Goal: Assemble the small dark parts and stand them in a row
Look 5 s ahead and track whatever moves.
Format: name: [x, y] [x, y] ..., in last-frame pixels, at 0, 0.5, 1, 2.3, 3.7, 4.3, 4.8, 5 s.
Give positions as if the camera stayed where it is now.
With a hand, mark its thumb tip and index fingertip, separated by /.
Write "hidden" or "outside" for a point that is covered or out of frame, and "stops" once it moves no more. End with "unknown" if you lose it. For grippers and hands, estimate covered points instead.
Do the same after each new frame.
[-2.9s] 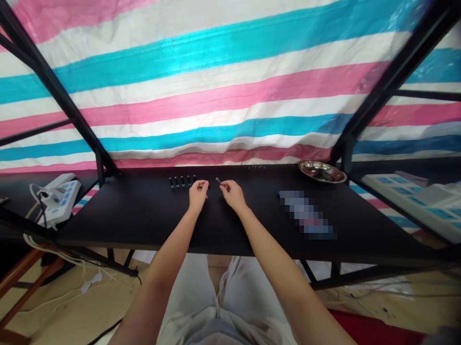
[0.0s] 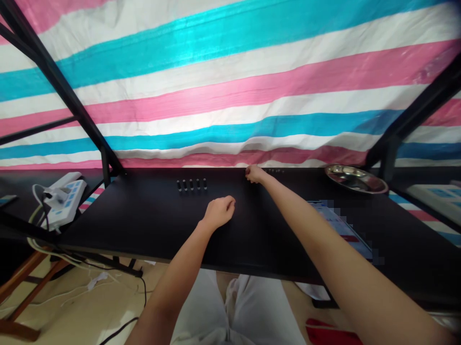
small dark metal part: [205, 184] [205, 184] hidden [234, 195] [236, 196] [232, 196] [228, 195] [226, 199]
left hand: [232, 204]/[236, 204] [232, 204]/[236, 204] [213, 194]/[206, 179] [229, 196]/[229, 192] [232, 195]/[231, 201] [228, 190]/[225, 204] [218, 186]/[218, 194] [220, 187]/[218, 194]
right hand: [245, 177]/[245, 176] [246, 178]/[245, 177] [248, 182]/[249, 178] [241, 188]/[243, 190] [242, 190]/[243, 190] [239, 191]/[239, 191] [233, 198]/[231, 195] [231, 205]/[228, 205]

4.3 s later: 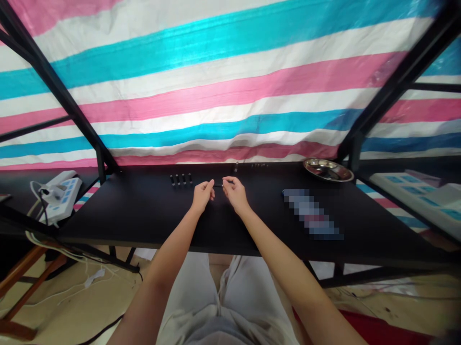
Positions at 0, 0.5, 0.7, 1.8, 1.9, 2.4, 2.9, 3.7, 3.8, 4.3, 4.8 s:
small dark metal part: [218, 186] [215, 185] [214, 189] [221, 183] [225, 178] [230, 170] [231, 169] [234, 169] stops
left hand: [214, 180]/[212, 193] [205, 177]/[206, 184] [207, 177]/[206, 184] [213, 186]/[214, 192] [214, 186]/[215, 193] [219, 188]/[218, 196] [219, 188]/[218, 197] [219, 188]/[217, 198] [217, 187]/[216, 196] [199, 184]/[187, 171] [194, 183]/[188, 171]
right hand: [223, 180]/[223, 181] [219, 187]/[217, 185] [218, 194]/[215, 194] [221, 184]/[222, 185] [225, 180]/[226, 181] [231, 173]/[232, 174] [231, 172]/[232, 173] [234, 172]/[235, 174] [234, 172]/[235, 174] [237, 178]/[239, 174] [229, 183]/[227, 178]

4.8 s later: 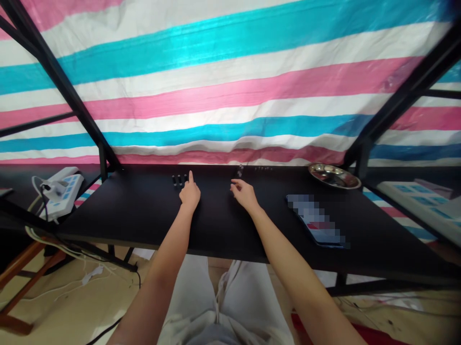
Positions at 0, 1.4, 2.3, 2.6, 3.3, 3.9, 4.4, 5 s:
small dark metal part: hidden [225, 184] [220, 187] [228, 181] [235, 174] [239, 174] stops
left hand: [196, 184]/[190, 172] [223, 187]/[220, 188] [218, 185]/[221, 184] [215, 186]/[217, 185] [221, 192]/[224, 195] [221, 193]/[225, 196] [222, 193]/[224, 196] [201, 183]/[184, 173]
right hand: [232, 186]/[230, 181] [240, 178]/[236, 176] [220, 191]/[219, 192] [226, 181]/[228, 184] [234, 176]/[234, 177] [239, 179]/[238, 178] [238, 178]/[239, 178] [240, 180]/[244, 176]

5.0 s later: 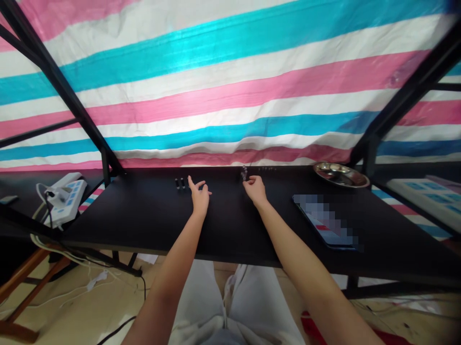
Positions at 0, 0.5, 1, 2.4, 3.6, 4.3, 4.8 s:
small dark metal part: hidden hidden [217, 187] [230, 184] [225, 196] [242, 179] [244, 178]
left hand: [205, 186]/[188, 176] [200, 184]/[185, 177] [211, 182]/[211, 184] [221, 187]/[220, 186] [226, 192]/[222, 191] [219, 193]/[220, 190] [222, 195]/[224, 191]
right hand: [244, 182]/[248, 177] [244, 183]/[243, 181] [235, 187]/[233, 184] [242, 181]/[237, 179] [223, 201]/[227, 201] [239, 181]/[239, 182] [244, 183]/[244, 181]

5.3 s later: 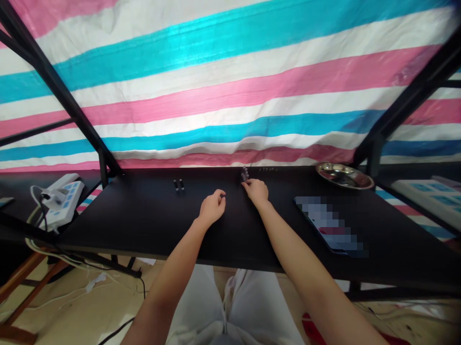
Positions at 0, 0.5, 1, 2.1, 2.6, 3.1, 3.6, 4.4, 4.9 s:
small dark metal part: [181, 184] [181, 184] hidden [211, 191] [228, 192] [230, 193] [232, 190] [227, 194] [247, 183]
left hand: [223, 199]/[227, 196] [218, 197]/[219, 188] [198, 190]/[178, 179] [208, 184]/[208, 184] [225, 194]/[226, 191] [228, 195]/[226, 192] [222, 191]/[219, 189] [229, 198]/[224, 196] [227, 196]/[222, 194]
right hand: [243, 183]/[244, 184] [244, 185]/[246, 183] [244, 189]/[243, 192] [233, 195]/[230, 196] [236, 190]/[231, 187] [238, 191]/[232, 188] [247, 186]/[243, 184] [230, 198]/[228, 197] [247, 187]/[246, 188]

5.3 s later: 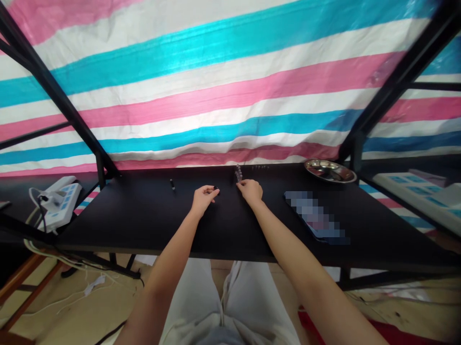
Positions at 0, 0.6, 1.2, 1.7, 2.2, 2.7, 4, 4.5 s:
small dark metal part: [172, 184] [172, 184] [172, 184] [172, 184] [172, 184] [192, 182] [217, 186] [216, 186]
left hand: [219, 190]/[216, 190] [231, 183]/[229, 181] [234, 184]/[232, 184] [228, 185]/[227, 181] [183, 185]/[162, 185] [196, 180]/[195, 180] [214, 184]/[213, 189] [212, 183]/[211, 188]
right hand: [238, 184]/[239, 184] [239, 186]/[241, 185] [239, 188]/[242, 188] [240, 188]/[243, 189] [237, 187]/[239, 189] [226, 189]/[226, 191] [221, 188]/[221, 197] [219, 190]/[222, 196]

